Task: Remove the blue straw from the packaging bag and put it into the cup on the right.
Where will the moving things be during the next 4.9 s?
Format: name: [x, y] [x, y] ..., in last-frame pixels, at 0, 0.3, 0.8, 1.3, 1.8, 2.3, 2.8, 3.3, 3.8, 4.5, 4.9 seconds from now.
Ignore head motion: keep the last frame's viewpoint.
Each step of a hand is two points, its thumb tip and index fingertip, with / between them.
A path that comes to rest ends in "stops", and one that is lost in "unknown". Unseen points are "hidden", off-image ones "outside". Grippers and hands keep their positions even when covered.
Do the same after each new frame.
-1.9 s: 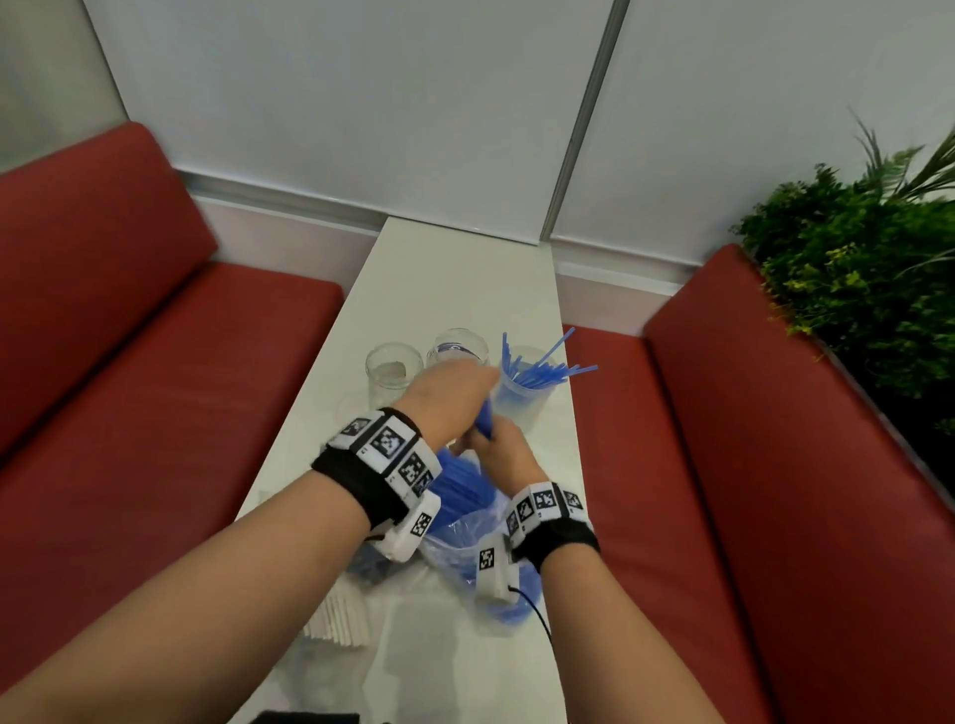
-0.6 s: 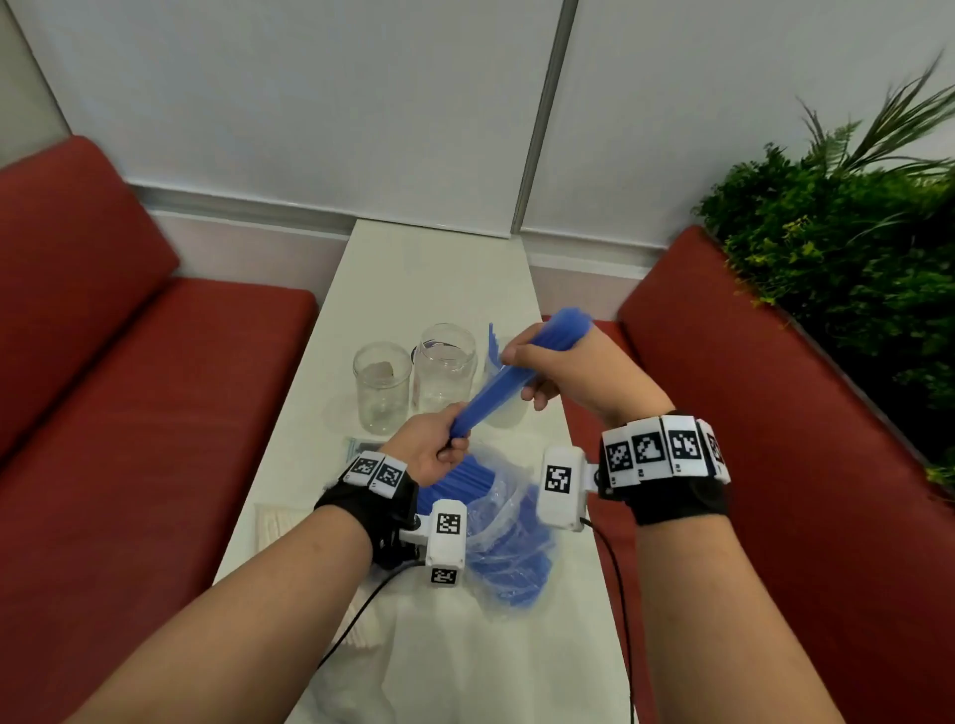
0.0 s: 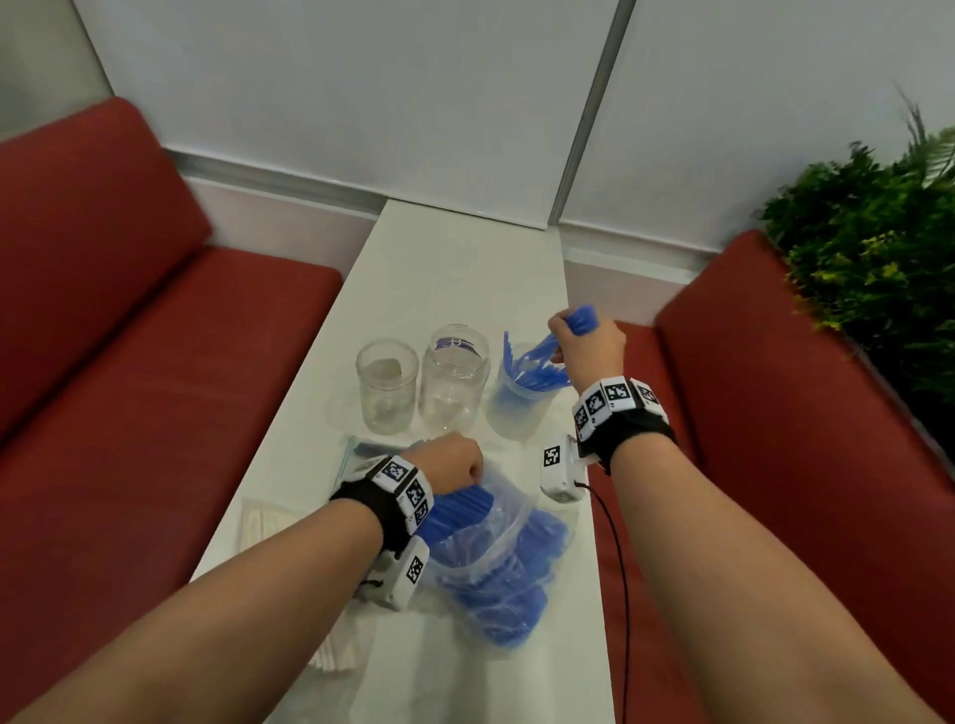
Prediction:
bunch of blue straws: hidden hidden hidden hidden [528, 363] [533, 349] [542, 344] [504, 253] [514, 250] [557, 340] [516, 354]
left hand: [469, 472]/[476, 477] [462, 505]/[472, 479] [459, 477]/[456, 470] [471, 452]/[468, 451] [466, 384]/[464, 419] [492, 366]/[510, 429] [516, 439]/[498, 447] [529, 338]/[497, 354] [546, 344]/[509, 367] [492, 362]/[499, 395] [456, 387]/[459, 393]
right hand: [557, 324]/[553, 331] [534, 344]/[559, 317] [529, 402]/[511, 367] [461, 481]/[467, 487] [490, 323]/[496, 359] [508, 302]/[506, 340] [578, 235]/[575, 235] [589, 275]/[560, 277] [526, 350]/[454, 377] [588, 242]/[601, 285] [505, 328]/[509, 334]

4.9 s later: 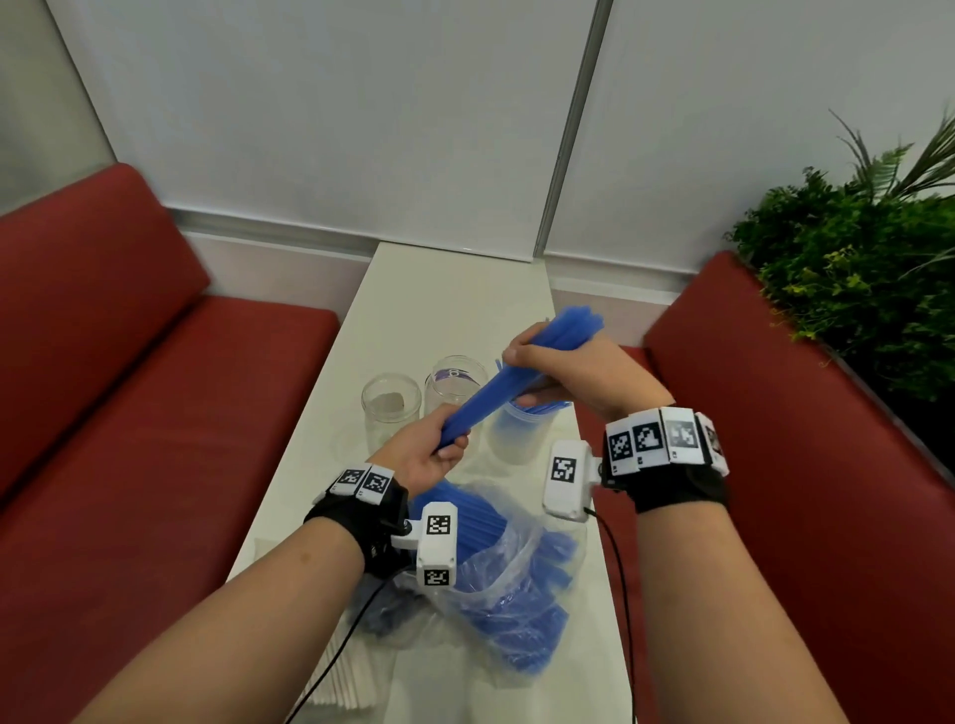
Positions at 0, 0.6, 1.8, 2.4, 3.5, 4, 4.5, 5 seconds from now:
bunch of blue straws: [516, 378] [541, 363] hidden hidden hidden hidden hidden hidden
bunch of blue straws: hidden hidden [474, 500] [513, 424] [534, 414] [577, 325] hidden hidden
left hand: [462, 413]/[464, 419] [490, 483]/[489, 487] [456, 468]/[453, 469] [514, 295]/[528, 305] [473, 446]/[473, 460] [487, 479]/[489, 484] [468, 528]/[476, 507] [467, 497]/[468, 494]
right hand: [506, 354]/[510, 360] [552, 340]/[551, 346] [470, 499]/[462, 447] [480, 393]/[499, 422] [509, 401]/[512, 410] [573, 314]/[571, 315] [536, 338]/[555, 312] [505, 377]/[539, 340]

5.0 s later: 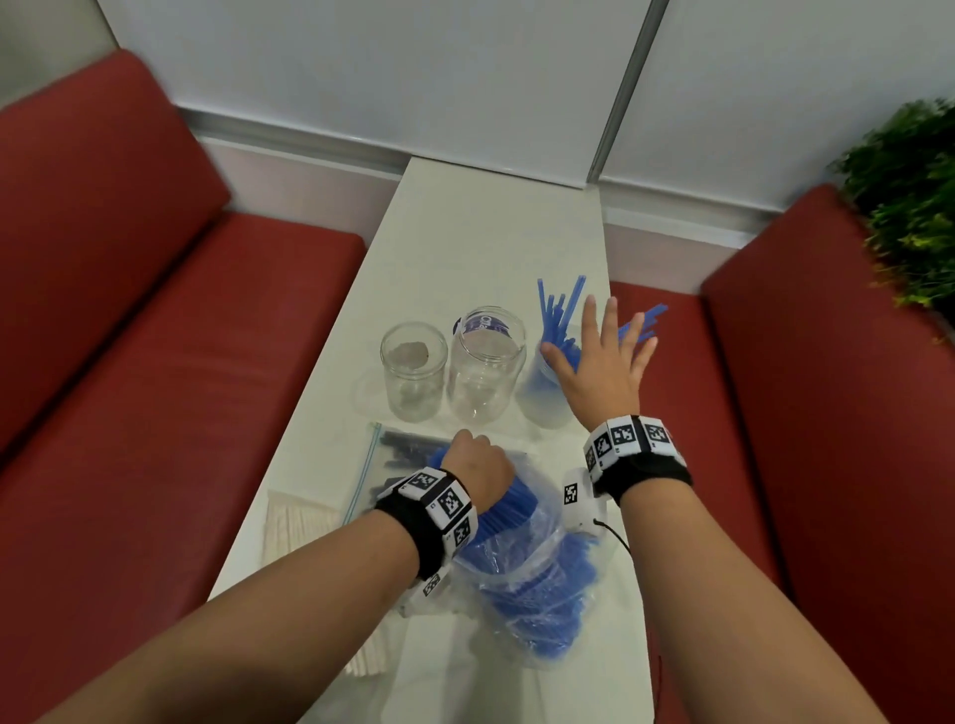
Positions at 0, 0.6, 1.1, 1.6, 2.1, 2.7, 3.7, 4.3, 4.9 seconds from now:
bunch of blue straws: hidden [515, 483] [572, 420] [621, 338] [591, 380] [657, 282] hidden hidden hidden
left hand: [492, 473]/[493, 468] [500, 436]/[502, 435] [520, 365]/[528, 368] [549, 404]/[571, 428] [542, 428]/[551, 449] [507, 405]/[516, 430] [498, 473]/[500, 469] [542, 430]/[536, 427] [674, 303]/[669, 335]
right hand: [547, 342]/[592, 298] [493, 479]/[509, 489] [543, 377]/[544, 410] [572, 302]/[580, 355] [562, 324]/[579, 372] [637, 275]/[637, 276] [585, 314]/[592, 284] [495, 466]/[490, 482] [522, 405]/[548, 448]

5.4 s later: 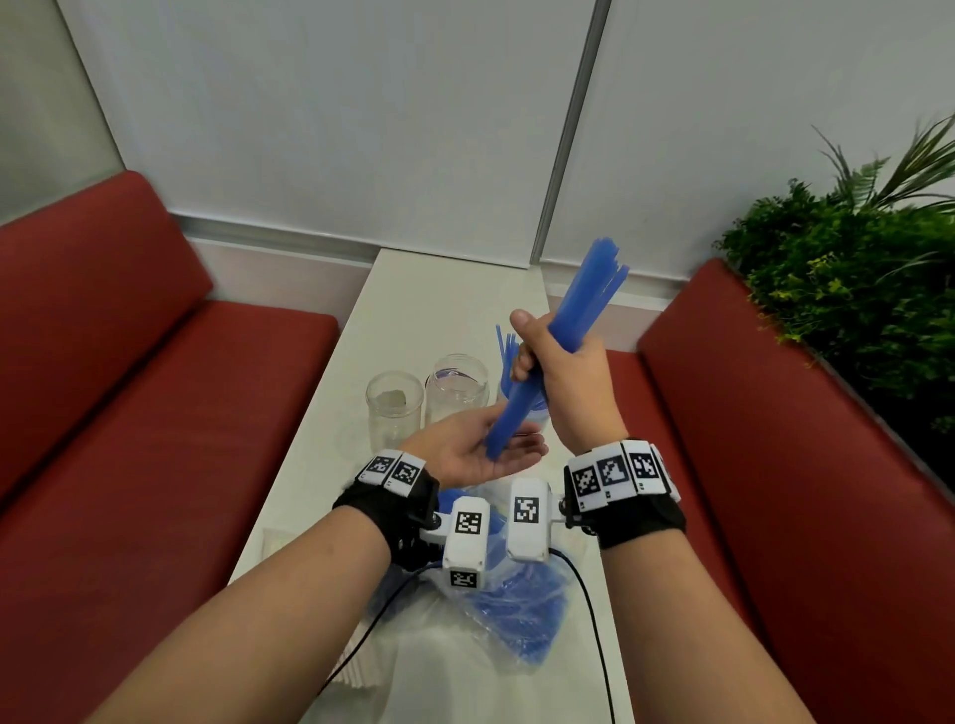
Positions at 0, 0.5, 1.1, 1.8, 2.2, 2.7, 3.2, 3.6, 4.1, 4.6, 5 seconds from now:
bunch of blue straws: [554, 349] [546, 384] [604, 298] hidden hidden hidden hidden hidden hidden hidden hidden
bunch of blue straws: hidden hidden hidden hidden hidden hidden hidden [480, 520] [533, 430] [549, 390] [545, 387]
left hand: [523, 413]/[540, 439] [504, 433]/[504, 453] [482, 418]/[492, 431] [476, 537]/[489, 493] [479, 498]/[486, 493] [473, 495]/[472, 493] [472, 489]/[469, 493] [473, 492]/[467, 492] [531, 338]/[524, 326] [504, 424]/[507, 445] [480, 433]/[489, 457]
right hand: [517, 315]/[533, 342] [533, 325]/[540, 357] [600, 284]/[606, 287] [537, 331]/[548, 311] [504, 356]/[523, 338] [518, 363]/[537, 341] [554, 392]/[546, 377] [470, 522]/[467, 492] [515, 389]/[521, 408] [524, 353]/[535, 385] [536, 368]/[542, 372]

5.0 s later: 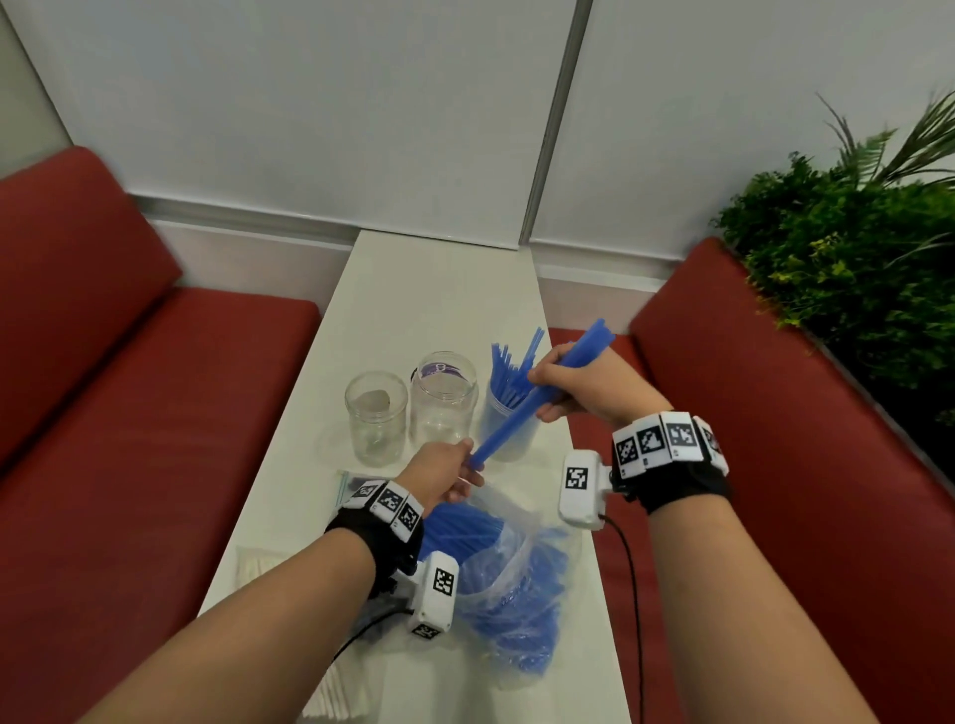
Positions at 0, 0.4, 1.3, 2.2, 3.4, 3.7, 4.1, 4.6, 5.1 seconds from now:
bunch of blue straws: [539, 394] [556, 351] hidden hidden hidden hidden hidden hidden hidden
bunch of blue straws: hidden hidden hidden hidden [537, 397] [519, 420] [555, 321] [529, 367] hidden
left hand: [469, 442]/[479, 469] [474, 509]/[464, 521] [467, 536]/[472, 503] [452, 459]/[448, 461] [505, 450]/[515, 467] [472, 460]/[470, 473] [459, 431]/[474, 459] [469, 556]/[480, 519] [468, 516]/[478, 507]
right hand: [529, 376]/[536, 381] [550, 340]/[553, 342] [519, 361]/[542, 324] [451, 506]/[452, 495] [500, 342]/[530, 392] [490, 401]/[503, 420] [550, 307]/[548, 308] [530, 350]/[531, 361] [500, 335]/[513, 312]

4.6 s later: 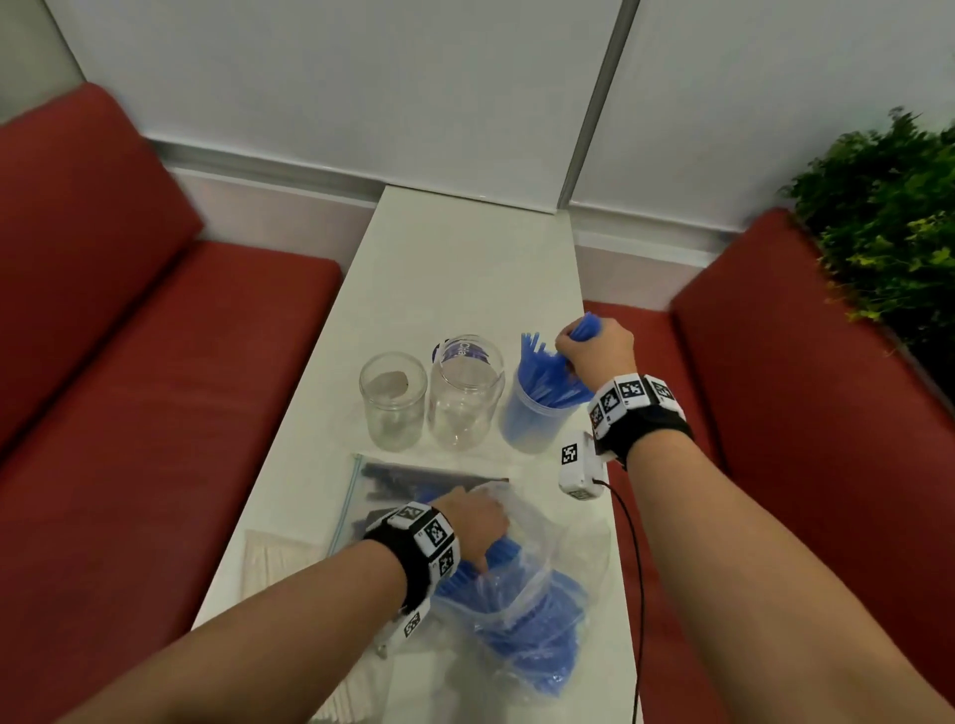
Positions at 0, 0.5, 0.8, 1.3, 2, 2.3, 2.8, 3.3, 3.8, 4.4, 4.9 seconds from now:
bunch of blue straws: hidden hidden hidden hidden [575, 471] [567, 441] [543, 439] [583, 420] [590, 358] hidden hidden
left hand: [485, 567]/[498, 524] [485, 522]/[497, 510] [481, 515]/[484, 510] [499, 473]/[486, 470] [523, 386]/[535, 439] [526, 473]/[544, 502] [511, 485]/[522, 494] [499, 473]/[512, 497] [505, 534]/[494, 533] [482, 519]/[487, 517] [477, 509]/[470, 511]
right hand: [567, 343]/[567, 356] [534, 325]/[550, 298] [565, 335]/[567, 295] [456, 493]/[461, 496] [517, 385]/[559, 440] [519, 384]/[577, 455] [509, 423]/[531, 461] [587, 391]/[585, 393] [599, 338]/[597, 345] [538, 362]/[565, 328] [510, 480]/[487, 457]

